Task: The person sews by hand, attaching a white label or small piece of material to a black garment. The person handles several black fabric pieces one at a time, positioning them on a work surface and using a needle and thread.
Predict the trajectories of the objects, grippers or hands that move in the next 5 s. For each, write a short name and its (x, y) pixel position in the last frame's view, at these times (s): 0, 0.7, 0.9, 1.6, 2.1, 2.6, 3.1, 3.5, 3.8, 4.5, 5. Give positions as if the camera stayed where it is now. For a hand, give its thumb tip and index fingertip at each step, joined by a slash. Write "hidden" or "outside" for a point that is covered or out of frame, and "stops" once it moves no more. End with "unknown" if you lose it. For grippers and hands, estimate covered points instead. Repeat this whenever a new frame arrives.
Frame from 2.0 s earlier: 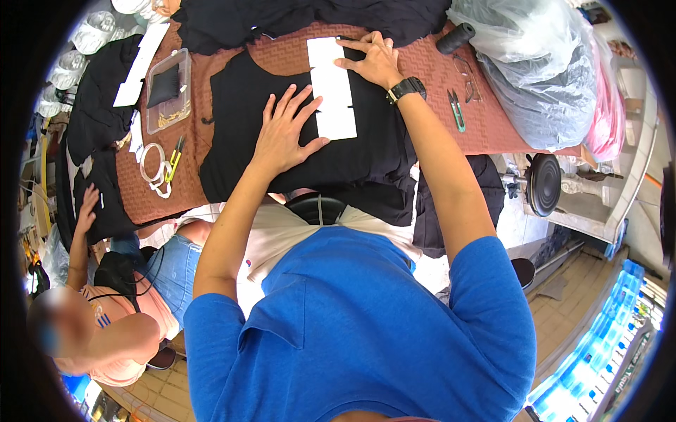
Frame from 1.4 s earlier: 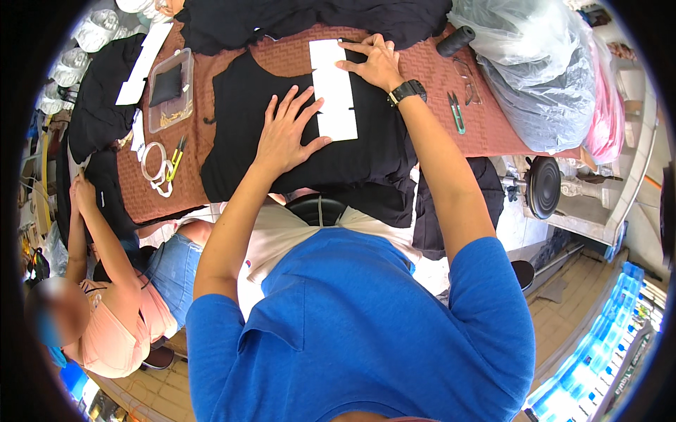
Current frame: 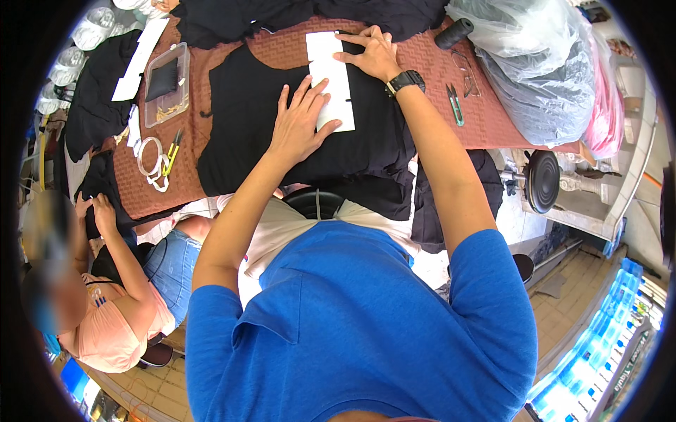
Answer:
left hand: (336, 122)/(332, 96) (339, 123)/(336, 93) (344, 123)/(340, 93) (351, 119)/(348, 90) (349, 119)/(346, 89) (346, 123)/(341, 92) unknown
right hand: (333, 60)/(339, 37) (334, 60)/(340, 37) (336, 47)/(341, 31) (168, 109)/(169, 109) (164, 101)/(156, 101) (355, 94)/(356, 90) (368, 102)/(365, 97) (361, 104)/(358, 97) (360, 103)/(357, 97) (356, 97)/(359, 94) (354, 96)/(360, 93)

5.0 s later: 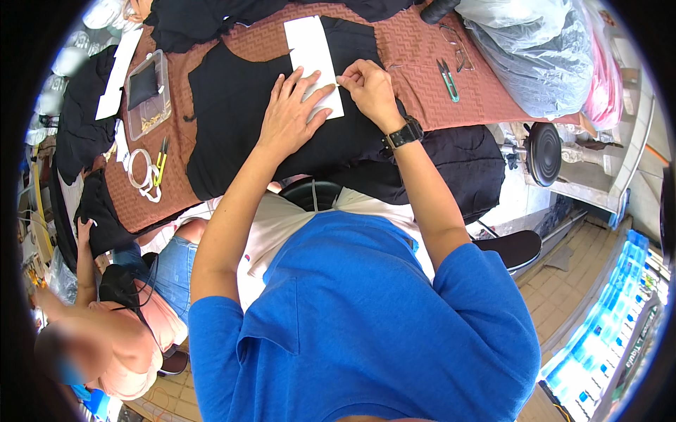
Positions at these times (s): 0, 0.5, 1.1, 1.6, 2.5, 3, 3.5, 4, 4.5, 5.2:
right hand: (341, 80)/(347, 77) (342, 81)/(348, 78) (344, 78)/(350, 73) (173, 87)/(176, 75) (337, 74)/(338, 69) (341, 76)/(338, 71) (343, 71)/(342, 68) (339, 77)/(338, 68) (340, 77)/(335, 65) (339, 77)/(333, 64)

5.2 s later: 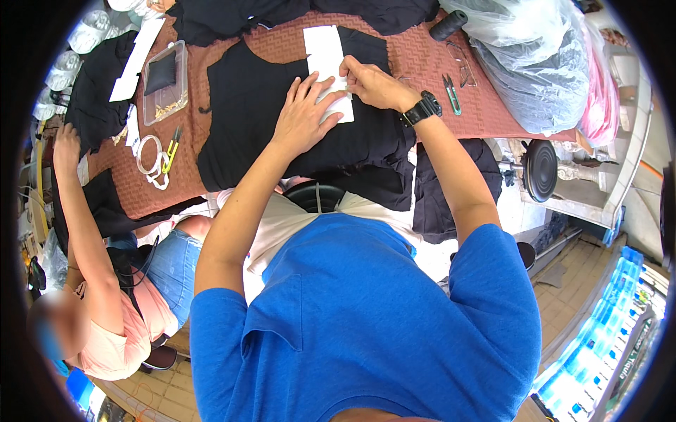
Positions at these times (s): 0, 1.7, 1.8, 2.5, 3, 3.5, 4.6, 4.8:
white notched paper template: (327, 73) (327, 73) (327, 73) (327, 73) (327, 73) (327, 73) outside outside
right hand: (350, 85)/(345, 72) (353, 84)/(348, 70) (352, 84)/(348, 70) (355, 82)/(350, 67) (364, 96)/(360, 83) (360, 97)/(355, 85) (358, 102)/(352, 86) (356, 103)/(349, 85)

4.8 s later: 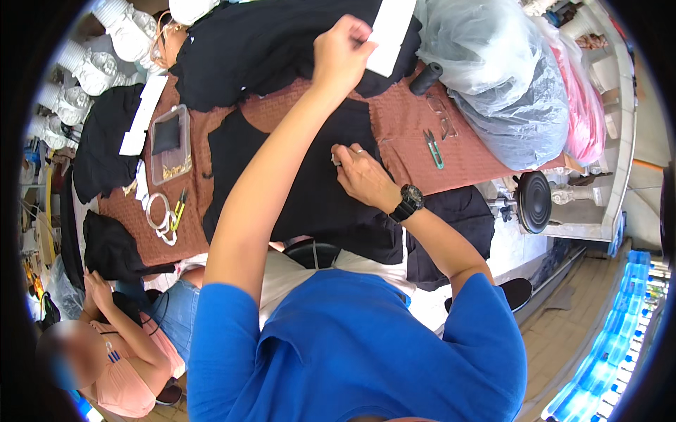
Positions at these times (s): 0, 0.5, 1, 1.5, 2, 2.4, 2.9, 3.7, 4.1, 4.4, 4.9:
white notched paper template: (394, 19) (406, 67) stops
green thread snips: (434, 149) (434, 149) (434, 149) (434, 149) (433, 146) (433, 147) outside outside outside outside (409, 141)
small piece of white tape: hidden hidden hidden hidden hidden hidden hidden outside outside outside (174, 128)
left hand: (375, 43)/(365, 34) (311, 164)/(327, 156) (323, 165)/(330, 159) (327, 169)/(339, 155) (345, 183)/(343, 161) (341, 181)/(341, 159) outside outside outside outside (179, 136)/(181, 125)
right hand: (344, 169)/(337, 153) (343, 178)/(336, 159) (334, 194)/(331, 164) (343, 196)/(341, 162) (437, 150)/(444, 147) (431, 152)/(437, 149) outside outside outside outside (396, 137)/(408, 131)

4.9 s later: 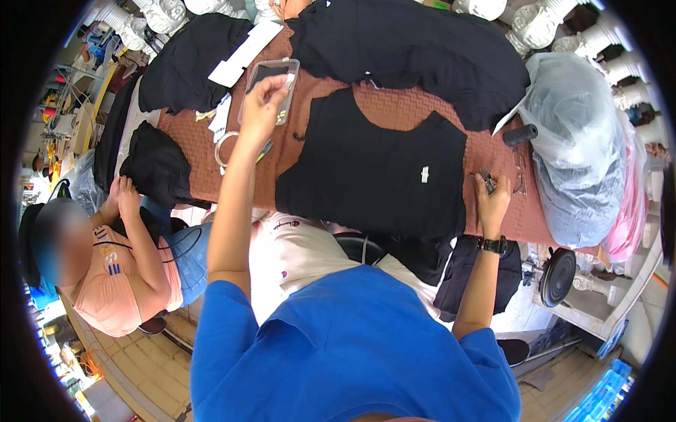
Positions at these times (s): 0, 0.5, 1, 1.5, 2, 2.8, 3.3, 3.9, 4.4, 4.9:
small piece of white tape: (289, 79) (330, 146) (305, 153) (284, 145) (294, 98) (294, 85) (281, 94) (293, 103) stops
left hand: (285, 89)/(290, 79) (318, 164)/(324, 139) (296, 175)/(305, 152) (280, 167)/(277, 143) (277, 187)/(264, 166) (268, 129)/(258, 115) (265, 124)/(260, 119) (382, 181)/(393, 165) (427, 197)/(428, 174) (427, 191)/(435, 170)
right hand: (479, 174)/(490, 173) (378, 158)/(377, 146) (316, 157)/(310, 156) (298, 144)/(297, 142) (293, 98)/(300, 101) (286, 86)/(294, 101) (280, 101)/(303, 105) (442, 174)/(445, 168) (414, 135)/(415, 127) (268, 77)/(273, 71)

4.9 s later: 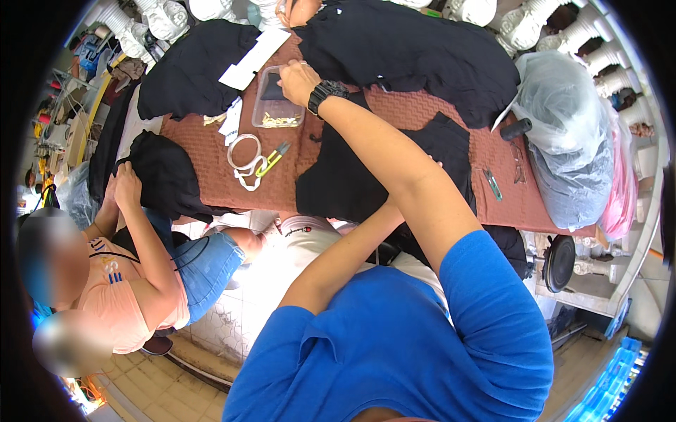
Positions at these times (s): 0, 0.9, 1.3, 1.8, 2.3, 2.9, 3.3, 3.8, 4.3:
black sleeveless garment: (380, 171) (380, 171) (380, 171) (380, 171) (395, 185) (477, 71) (408, 164) (414, 158) (408, 163)
small gold metal tag: (437, 170) (437, 170) (437, 170) (437, 170) (434, 169) (523, 2) (421, 148) (443, 168) (431, 169)
small piece of white tape: (437, 170) (437, 170) (437, 170) (437, 170) (434, 169) (522, 6) (421, 148) (443, 168) (430, 169)
sewing needle with black thread: (280, 76) (441, 118) (557, 195) (573, 211) (454, 170) hidden hidden hidden hidden
left hand: (437, 188)/(443, 168) (372, 164)/(374, 170) (313, 243)/(307, 246) (406, 164)/(405, 153) (408, 148)/(399, 139) outside (399, 131)/(415, 127) (437, 156)/(452, 123) (430, 170)/(435, 129)
right hand: (281, 80)/(286, 75) (449, 119)/(440, 122) (561, 203)/(560, 200) (575, 217)/(577, 209) (454, 174)/(458, 175) (570, 49)/(565, 42) (455, 149)/(455, 150) (436, 146)/(427, 140) (426, 182)/(417, 164)

